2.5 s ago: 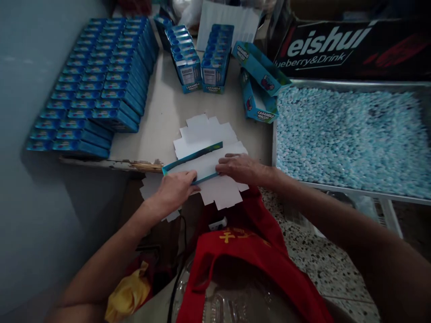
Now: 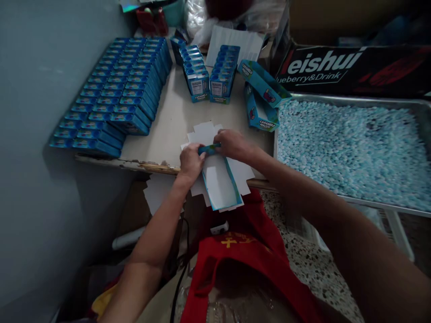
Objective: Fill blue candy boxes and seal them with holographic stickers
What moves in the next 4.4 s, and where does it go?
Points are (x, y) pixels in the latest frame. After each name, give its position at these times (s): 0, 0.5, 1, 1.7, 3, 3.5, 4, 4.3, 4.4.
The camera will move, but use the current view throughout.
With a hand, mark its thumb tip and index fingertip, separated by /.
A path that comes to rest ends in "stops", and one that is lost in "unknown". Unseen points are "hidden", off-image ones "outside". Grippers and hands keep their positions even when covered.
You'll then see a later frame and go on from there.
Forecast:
blue candy display box with white inside: (219, 178) (218, 180) (233, 135) (262, 48) stops
blue candy display box with white inside: (220, 188) (220, 188) (220, 188) (216, 167) (231, 187) (220, 184) (224, 184) (224, 177) (226, 178)
left hand: (205, 153)/(205, 148) (204, 147)/(203, 145) (196, 139)/(187, 130) (194, 130)/(194, 130) (169, 143)/(187, 145) (203, 166)/(209, 145) (207, 159)/(208, 144) (211, 140)/(199, 127) (207, 134)/(205, 136)

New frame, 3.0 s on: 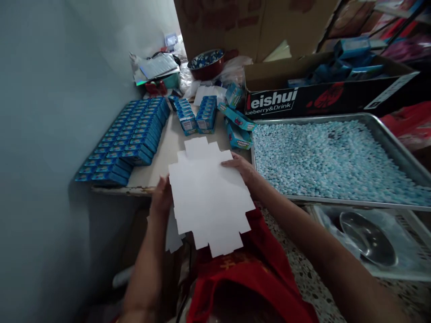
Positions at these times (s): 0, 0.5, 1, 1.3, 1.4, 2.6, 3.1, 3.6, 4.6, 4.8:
blue candy display box with white inside: (210, 196) (210, 199) (215, 200) (215, 194) (216, 195) (214, 198) (204, 195) (193, 192) (194, 182) (193, 185)
left hand: (163, 167)/(180, 168) (193, 184)/(198, 167) (198, 178)/(199, 166) (200, 162)/(191, 154) (197, 159)/(196, 160) (201, 167)/(202, 164) unknown
right hand: (222, 165)/(218, 155) (219, 174)/(212, 164) (216, 166)/(212, 163) (215, 163)/(214, 158) (214, 164)/(214, 159) (211, 163)/(211, 160) unknown

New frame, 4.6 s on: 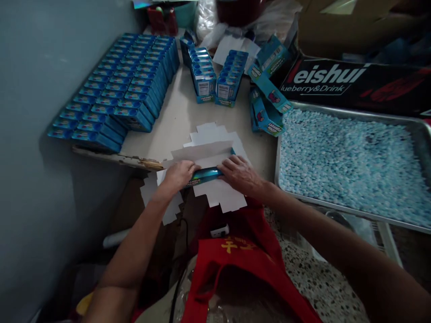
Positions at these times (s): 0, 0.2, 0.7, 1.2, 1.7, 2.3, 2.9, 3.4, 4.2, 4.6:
blue candy display box with white inside: (202, 163) (200, 166) (201, 168) (209, 167) (210, 161) (210, 156) (209, 158) (214, 162) (208, 163) (220, 167)
left hand: (198, 168)/(196, 174) (206, 178)/(202, 173) (207, 180)/(201, 183) (194, 179)/(201, 182) (211, 143)/(216, 147) (204, 162)/(199, 163) (213, 171)/(205, 171) (211, 176)/(208, 175) (219, 142)/(217, 135) (212, 145)/(215, 135)
right hand: (220, 176)/(220, 170) (220, 177)/(220, 176) (216, 177)/(221, 176) (232, 185)/(225, 182) (231, 163)/(227, 167) (223, 165)/(218, 163) (214, 167)/(219, 165) (228, 153)/(228, 150) (229, 150)/(241, 145) (236, 150)/(236, 140)

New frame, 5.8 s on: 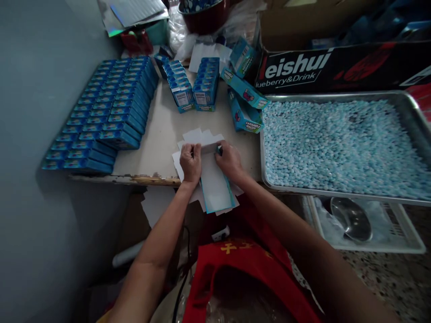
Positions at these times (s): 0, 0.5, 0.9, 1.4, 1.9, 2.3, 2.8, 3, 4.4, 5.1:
blue candy display box with white inside: (214, 178) (215, 181) (215, 184) (202, 182) (221, 130) (242, 70) stops
blue candy display box with white inside: (218, 191) (218, 191) (218, 191) (218, 191) (218, 191) (207, 172) (206, 173) (205, 172) (203, 174) (188, 172)
left hand: (199, 145)/(197, 150) (203, 156)/(204, 152) (202, 155)/(203, 155) (200, 150)/(198, 146) (173, 151)/(171, 149) (194, 152)/(186, 140) (192, 138)/(182, 135) (184, 137)/(178, 133) (175, 137)/(167, 127) (165, 153)/(163, 151)
right hand: (218, 153)/(217, 143) (214, 149)/(210, 147) (209, 154)/(207, 151) (210, 152)/(206, 150) unknown

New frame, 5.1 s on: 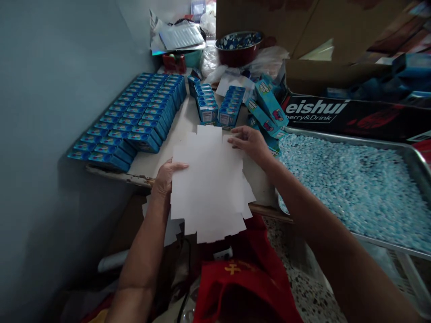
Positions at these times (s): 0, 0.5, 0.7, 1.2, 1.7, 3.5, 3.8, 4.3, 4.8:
blue candy display box with white inside: (208, 184) (210, 206) (222, 205) (218, 201) (219, 204) (218, 213) (211, 201) (203, 187) (211, 183)
right hand: (227, 142)/(231, 137) (237, 176)/(227, 163) (234, 179)/(226, 164) (226, 167)/(220, 164) (226, 169)/(222, 166) (217, 173)/(217, 174) unknown

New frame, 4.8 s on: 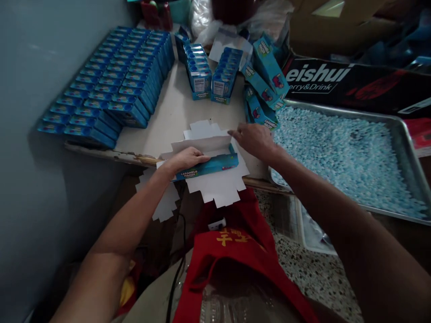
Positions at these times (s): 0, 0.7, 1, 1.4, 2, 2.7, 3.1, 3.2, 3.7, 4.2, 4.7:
blue candy display box with white inside: (202, 157) (198, 160) (198, 159) (199, 163) (209, 166) (206, 146) (206, 148) (208, 147) (206, 148) (208, 156) (210, 166)
left hand: (209, 157)/(198, 167) (204, 176)/(197, 171) (209, 174)/(196, 171) (206, 179)/(194, 178) (190, 172)/(191, 176) (201, 155)/(199, 160) (200, 148)/(199, 150) (200, 150)/(198, 150) (208, 161)/(200, 160) (209, 166)/(203, 161) (216, 142)/(220, 135)
right hand: (228, 136)/(236, 141) (216, 169)/(217, 170) (213, 170)/(217, 167) (214, 174)/(218, 171) (223, 158)/(216, 160) (213, 154)/(210, 157) (218, 147)/(214, 145) (217, 152)/(215, 153) (212, 158)/(215, 157) (227, 163)/(220, 167) (231, 154)/(232, 149)

